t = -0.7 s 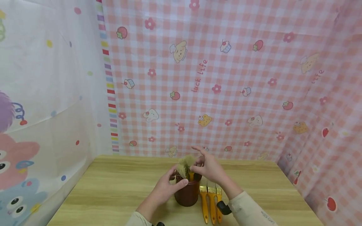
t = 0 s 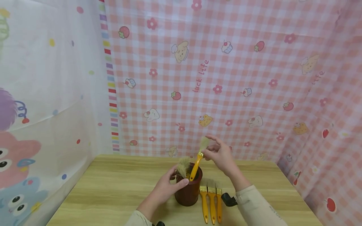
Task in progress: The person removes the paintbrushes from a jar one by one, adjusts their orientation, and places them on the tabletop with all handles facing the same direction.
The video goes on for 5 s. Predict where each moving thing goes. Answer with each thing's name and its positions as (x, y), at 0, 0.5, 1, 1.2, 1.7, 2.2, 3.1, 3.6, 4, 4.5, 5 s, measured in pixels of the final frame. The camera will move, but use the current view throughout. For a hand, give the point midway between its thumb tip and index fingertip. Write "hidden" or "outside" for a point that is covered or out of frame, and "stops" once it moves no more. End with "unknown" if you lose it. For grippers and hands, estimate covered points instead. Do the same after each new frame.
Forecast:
narrow yellow-handled paintbrush: (199, 159) (209, 158) (217, 166) (219, 170) (223, 177) (224, 181) (225, 185) (227, 192) (226, 199) stops
right hand: (201, 141) (211, 140) (217, 148) (218, 151) (220, 157) (221, 162) (223, 166) (223, 172) (223, 178) (222, 182) (221, 182)

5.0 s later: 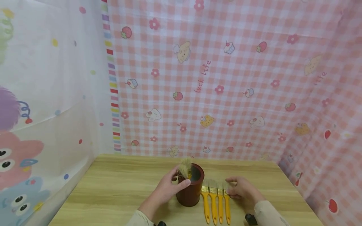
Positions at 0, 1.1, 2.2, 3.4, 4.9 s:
wide yellow-handled paintbrush: hidden (188, 174) (189, 171) (219, 154) (237, 198)
right hand: (223, 183) (201, 158) (187, 156) (223, 139) (232, 177)

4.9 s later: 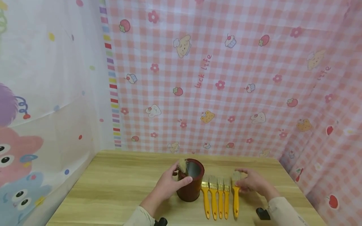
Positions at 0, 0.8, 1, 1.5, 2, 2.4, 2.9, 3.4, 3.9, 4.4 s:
wide yellow-handled paintbrush: (184, 169) (184, 169) (184, 169) (184, 169) (184, 169) (184, 169) (183, 167) (192, 166) (211, 144) (229, 152)
right hand: (232, 174) (229, 179) (229, 179) (226, 178) (227, 176) (213, 156) (181, 159) (187, 148) (216, 130) (231, 136)

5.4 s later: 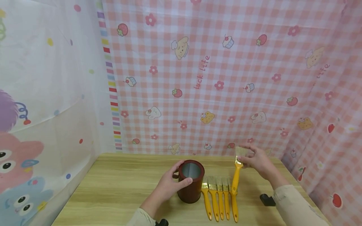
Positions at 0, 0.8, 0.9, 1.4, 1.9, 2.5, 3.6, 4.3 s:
wide yellow-handled paintbrush: (238, 169) (247, 182) (248, 184) (248, 197) (245, 198) stops
right hand: (234, 149) (242, 160) (242, 163) (240, 173) (238, 175) (236, 177) stops

